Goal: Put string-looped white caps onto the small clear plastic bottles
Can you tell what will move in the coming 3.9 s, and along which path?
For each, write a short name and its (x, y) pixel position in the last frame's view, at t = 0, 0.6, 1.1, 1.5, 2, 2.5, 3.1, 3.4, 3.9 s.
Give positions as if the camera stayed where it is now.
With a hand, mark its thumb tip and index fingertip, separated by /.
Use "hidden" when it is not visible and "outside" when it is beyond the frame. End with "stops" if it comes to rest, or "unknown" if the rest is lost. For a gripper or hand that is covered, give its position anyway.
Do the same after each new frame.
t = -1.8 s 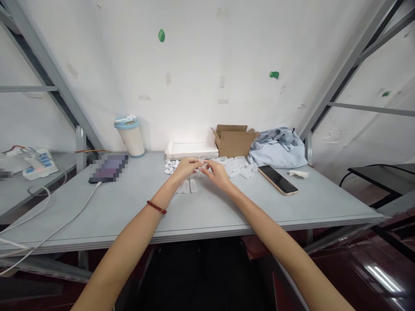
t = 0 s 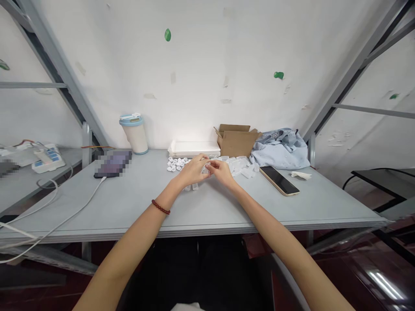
small clear plastic bottle: (206, 167) (205, 169) (200, 179) (198, 180) (199, 184) stops
small clear plastic bottle: hidden hidden hidden hidden hidden hidden (234, 170) (236, 171) (217, 168)
left hand: (210, 173)/(214, 165) (205, 175)/(210, 168) (203, 188)/(204, 178) (198, 189)/(202, 181) (203, 169)/(204, 167) (203, 168)/(205, 170) (200, 164)/(201, 165) (201, 164)/(202, 165) (203, 165)/(203, 168)
right hand: (205, 166)/(205, 166) (204, 167)/(203, 167) (204, 175)/(199, 172) (207, 175)/(202, 174) (207, 172)/(203, 173) (205, 168)/(203, 169) (236, 177)/(231, 170) (242, 179)/(240, 173) (217, 173)/(217, 171)

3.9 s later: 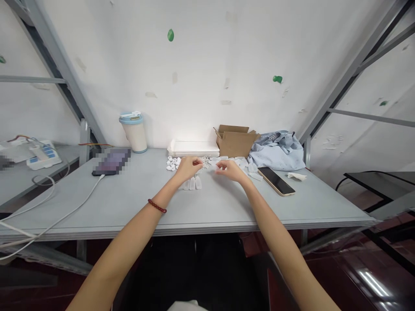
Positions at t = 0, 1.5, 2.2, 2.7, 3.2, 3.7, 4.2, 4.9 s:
small clear plastic bottle: (217, 168) (209, 165) (208, 168) (205, 178) (204, 180) (202, 180) (199, 182) (198, 182)
left hand: (202, 165)/(203, 167) (203, 165)/(208, 164) (210, 175)/(209, 164) (209, 186)/(204, 180) (206, 188)/(202, 181) (202, 187)/(201, 172) (193, 193)/(193, 170) (184, 194)/(180, 173)
right hand: (216, 173)/(217, 171) (207, 169)/(208, 163) (205, 170)/(209, 166) (210, 174)/(210, 181) (207, 177)/(208, 182) (204, 177)/(209, 181) (197, 191)/(210, 180) (194, 191)/(207, 184)

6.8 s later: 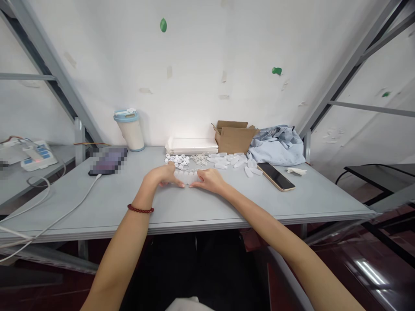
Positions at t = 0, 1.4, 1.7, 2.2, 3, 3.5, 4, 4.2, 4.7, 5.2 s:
row of small clear plastic bottles: (183, 177) (191, 179) stops
small clear plastic bottle: hidden (218, 164) (216, 166) (215, 158) (213, 157) (214, 157) (213, 157) (212, 158) (212, 158) (214, 162)
left hand: (184, 187)/(176, 169) (201, 162)/(208, 162) (197, 165)/(204, 166) (197, 154)/(205, 151) (209, 154)/(209, 153) (214, 153)/(210, 154) (214, 155)/(212, 157) (212, 154)/(209, 159) (210, 156)/(209, 157) (214, 167)/(218, 156)
right hand: (190, 186)/(200, 181) (219, 167)/(218, 164) (219, 169)/(216, 166) (215, 161)/(213, 153) (216, 154)/(219, 155) (217, 153)/(218, 155) (214, 156)/(216, 156) (211, 159)/(212, 156) (211, 159)/(210, 157) (213, 156)/(211, 157)

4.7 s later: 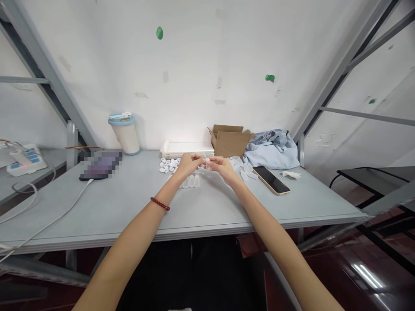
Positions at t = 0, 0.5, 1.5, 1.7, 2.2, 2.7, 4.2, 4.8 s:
small clear plastic bottle: (207, 162) (210, 166) (203, 177) (203, 178) (204, 180) stops
small clear plastic bottle: hidden hidden hidden hidden hidden hidden (244, 174) (229, 175)
left hand: (206, 160)/(205, 161) (210, 171)/(213, 160) (206, 186)/(205, 177) (206, 187)/(204, 177) (198, 158)/(198, 158) (208, 188)/(206, 176) (194, 165)/(197, 166) (203, 165)/(200, 173)
right hand: (206, 163)/(205, 161) (208, 160)/(207, 161) (207, 175)/(206, 177) (207, 175)/(205, 177) (228, 160)/(225, 162) (226, 164)/(224, 167) (242, 171)/(247, 174) (226, 176)/(231, 176)

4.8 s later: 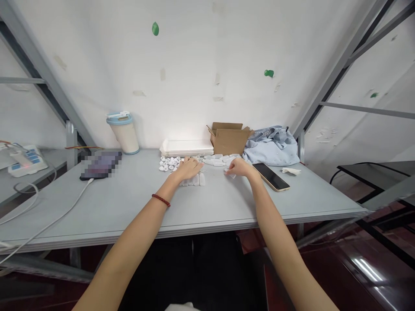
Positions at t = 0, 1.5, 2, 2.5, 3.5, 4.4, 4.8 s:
small clear plastic bottle: (229, 173) (207, 163) (207, 164) (206, 161) (207, 160) (209, 160) (211, 158)
left hand: (203, 163)/(200, 171) (202, 156)/(201, 155) (206, 160)/(205, 158) (205, 160)/(203, 159) (207, 159)/(206, 160) (209, 160)/(208, 154) (214, 169)/(210, 153)
right hand: (226, 174)/(230, 173) (209, 168)/(209, 166) (207, 167)/(205, 165) (206, 165)/(205, 162) (206, 162)/(206, 159) (210, 158)/(208, 158) (212, 157)/(211, 158)

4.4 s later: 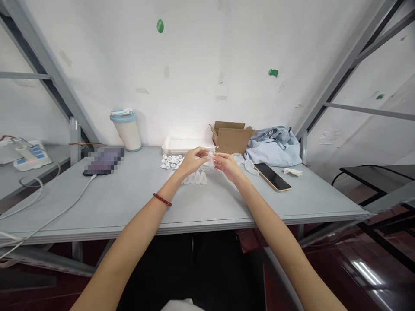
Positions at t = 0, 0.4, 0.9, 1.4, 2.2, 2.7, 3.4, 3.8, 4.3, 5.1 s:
small clear plastic bottle: (211, 159) (213, 157) (213, 160) (214, 164) (210, 173) (209, 175) stops
left hand: (211, 158)/(210, 152) (216, 168)/(212, 152) (213, 167)/(213, 157) (215, 170)/(217, 159) (211, 181)/(211, 174) (210, 183)/(211, 176) (209, 183)/(211, 175) (204, 163)/(202, 165) (192, 164)/(198, 164) (195, 159)/(202, 154)
right hand: (212, 156)/(210, 157) (214, 156)/(213, 157) (213, 154)/(211, 158) (213, 159)/(213, 163) (215, 168)/(215, 171) (212, 173)/(212, 176) (212, 173)/(211, 175) (216, 163)/(212, 162) (215, 166)/(209, 163) (211, 160)/(210, 157)

